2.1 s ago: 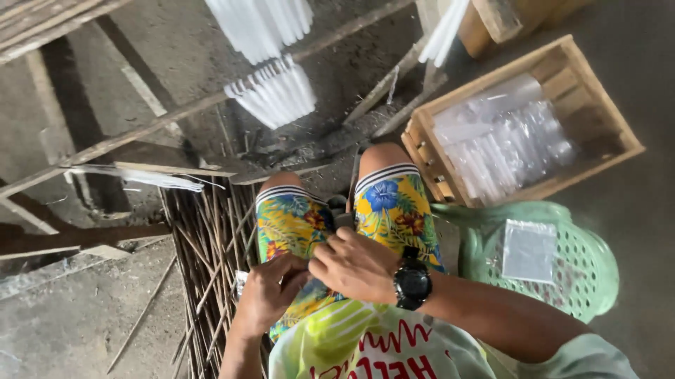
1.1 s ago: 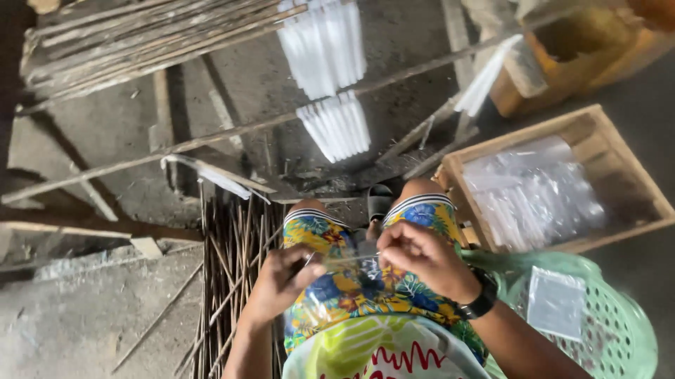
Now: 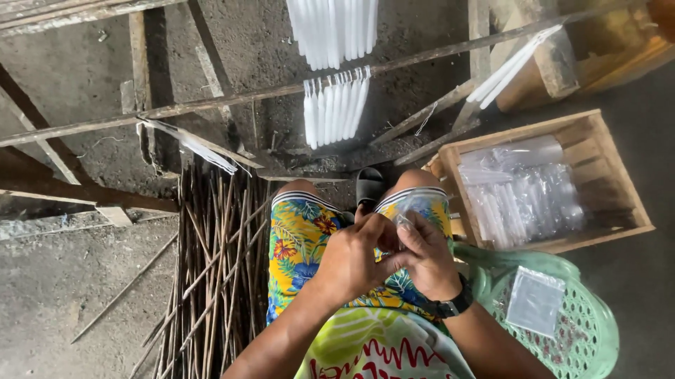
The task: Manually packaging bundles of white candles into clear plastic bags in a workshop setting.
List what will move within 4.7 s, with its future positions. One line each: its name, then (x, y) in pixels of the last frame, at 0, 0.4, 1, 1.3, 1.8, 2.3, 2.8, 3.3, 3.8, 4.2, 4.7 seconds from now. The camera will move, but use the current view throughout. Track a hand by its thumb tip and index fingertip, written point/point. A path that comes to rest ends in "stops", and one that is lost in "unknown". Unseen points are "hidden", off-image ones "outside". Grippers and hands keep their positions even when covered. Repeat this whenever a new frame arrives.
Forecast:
clear plastic bag: (411, 216) (407, 215) (414, 187) (412, 137) (396, 104) (394, 108) stops
bundle of white candles: (319, 114) (319, 114) (319, 114) (319, 114) (300, 110) (305, 107) (305, 111) (299, 103) (298, 103) (315, 110) (313, 124)
left hand: (408, 253)/(393, 242) (397, 240)/(391, 232) (299, 140)/(296, 141) (322, 109)/(305, 100) (307, 115)/(300, 109) (322, 111)/(303, 113) (321, 117)/(303, 117) (305, 103)/(305, 99) (317, 113)/(306, 106) (330, 107)/(312, 127) (322, 110)/(312, 121)
right hand: (400, 223)/(409, 238) (402, 219)/(405, 233) (417, 188)/(430, 190) (423, 109)/(420, 110) (398, 79)/(397, 77) stops

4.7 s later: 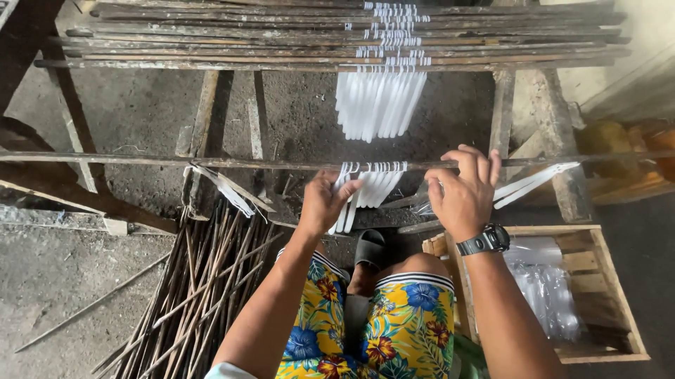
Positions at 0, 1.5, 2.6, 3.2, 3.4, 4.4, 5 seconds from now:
clear plastic bag: (423, 202) (361, 179) (385, 244) (393, 246) (388, 239) (360, 279) (371, 263)
bundle of white candles: (346, 200) (271, 213) (323, 312) (355, 307) (350, 302) (353, 289) (367, 273)
long wooden rod: (371, 166) (364, 147) (382, 157) stops
left hand: (356, 188)/(344, 194) (284, 214)/(286, 214) (329, 333)/(329, 337) (369, 312)/(361, 292) (368, 306)/(366, 303) (344, 284)/(347, 279) (364, 298)/(358, 265)
right hand: (432, 179)/(433, 180) (363, 173)/(361, 171) (398, 233)/(394, 233) (382, 266)/(373, 260) (377, 268)/(370, 261) (366, 272)/(358, 270) (372, 270)/(367, 267)

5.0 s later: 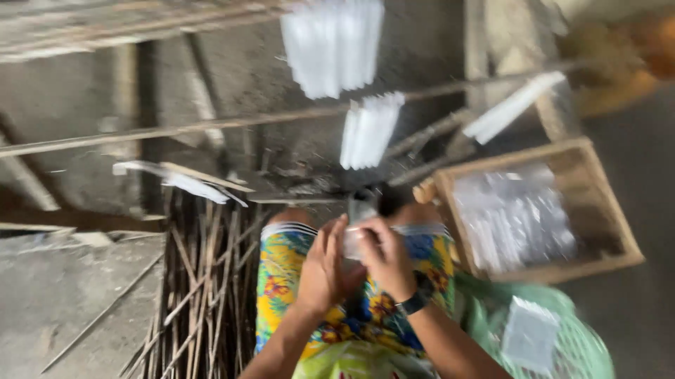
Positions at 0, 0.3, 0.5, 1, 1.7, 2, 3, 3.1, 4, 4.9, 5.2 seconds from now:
clear plastic bag: (359, 223) (363, 203) (382, 230) (478, 235) (493, 237) (488, 246) stops
bundle of white candles: (355, 234) (362, 207) (382, 230) (475, 236) (493, 237) (488, 246) stops
clear plastic bag: hidden hidden hidden hidden hidden hidden (533, 339) (528, 340) (535, 346) outside outside
left hand: (355, 260)/(343, 228) (369, 251)/(368, 210) (379, 241)/(378, 217) (395, 216)/(384, 193) (321, 240)/(312, 237) (321, 237)/(314, 230) (330, 257)/(328, 253) (331, 259)/(327, 255) stops
right hand: (356, 230)/(351, 229) (373, 252)/(368, 246) (391, 254)/(382, 247) (496, 219)/(483, 216) (513, 212)/(508, 214) (528, 229)/(527, 228) (551, 339)/(561, 341) (556, 340)/(552, 343) (572, 355)/(569, 355) outside outside

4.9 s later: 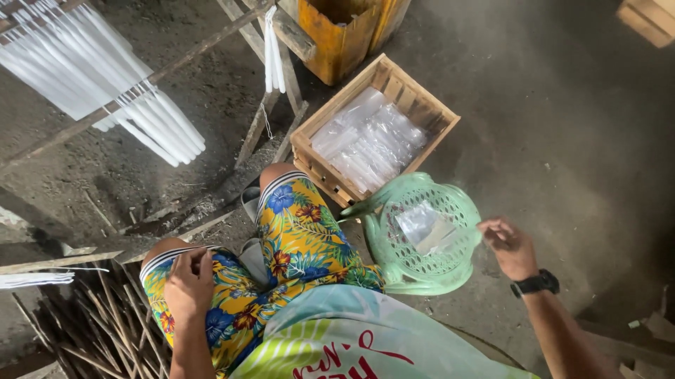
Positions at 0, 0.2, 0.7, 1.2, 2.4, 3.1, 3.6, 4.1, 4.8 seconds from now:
clear plastic bag: (441, 232) (432, 223) (427, 221) (426, 204) (254, 248) (218, 241) (232, 247) (231, 239) (245, 187)
left hand: (206, 256)/(205, 254) (210, 253)/(207, 252) (286, 229)/(288, 227) (436, 223)/(431, 223) (225, 248)/(227, 258) (139, 230)/(111, 222) (240, 233)/(235, 213) (182, 212)/(172, 204) (224, 219)/(216, 218)
right hand: (486, 236)/(483, 228) (472, 221)/(470, 221) (460, 210)/(451, 212) (442, 213)/(434, 210) (288, 251)/(288, 250) (276, 188)/(290, 212) (217, 224)/(227, 233) (236, 211)/(252, 224) (241, 208)/(244, 213)

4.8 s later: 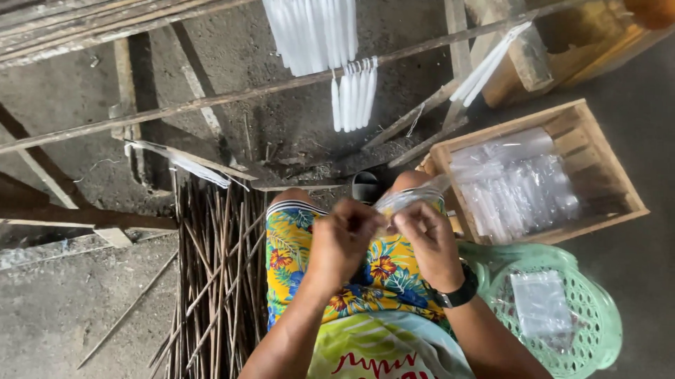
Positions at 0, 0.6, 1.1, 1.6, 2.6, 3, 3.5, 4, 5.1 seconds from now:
long wooden rod: (329, 75) (329, 75) (329, 75) (327, 82) (328, 78) (326, 78) (331, 78) (324, 77) (283, 52)
clear plastic bag: (411, 200) (395, 189) (403, 106) (397, 95) (398, 98) (403, 99) (402, 101) (401, 102) (337, 93)
bundle of white candles: (345, 100) (345, 100) (347, 100) (341, 96) (329, 135) (338, 119) (294, 136) (281, 117) (159, 109)
left hand: (383, 222)/(373, 216) (365, 186)/(363, 181) (354, 85)/(335, 89) (350, 94)/(334, 101) (348, 117)/(347, 116) (350, 79)/(353, 89) (296, 93)/(302, 103) (285, 129)/(263, 127) (98, 87)/(85, 78)
right hand: (398, 217)/(396, 222) (413, 196)/(417, 188) (416, 87)/(414, 85) (406, 73)/(405, 78) (403, 73)/(404, 80) (406, 82)/(407, 84) (407, 83)/(408, 85) (410, 83)/(410, 85) (346, 76)/(341, 72)

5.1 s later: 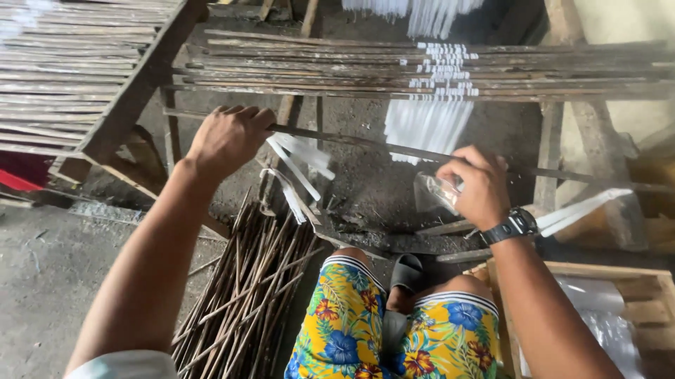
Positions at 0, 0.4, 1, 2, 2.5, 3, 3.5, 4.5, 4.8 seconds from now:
long wooden rod: (406, 151) (406, 128) (420, 133) (455, 171) stops
clear plastic bag: (436, 194) (439, 176) (451, 181) (435, 254) (426, 270) (432, 272) (433, 243) (428, 265) (411, 262)
bundle of white candles: (298, 160) (268, 134) (161, 143) (360, 343) (396, 306) (399, 302) (392, 299) (405, 291) (404, 266)
left hand: (269, 133)/(265, 124) (266, 118)/(233, 102) (127, 81)/(130, 77) (362, 350)/(380, 350) (402, 321)/(398, 303) (403, 322)/(399, 301) (413, 311)/(406, 305) (396, 288)/(398, 294) (392, 288)/(389, 257)
right hand: (448, 183)/(446, 180) (459, 171)/(454, 167) (471, 178)/(463, 168) (455, 251)/(451, 247) (435, 266)/(432, 260) (433, 261)/(431, 257) (428, 261)/(425, 255) (413, 268)/(414, 268) (398, 267)/(399, 268)

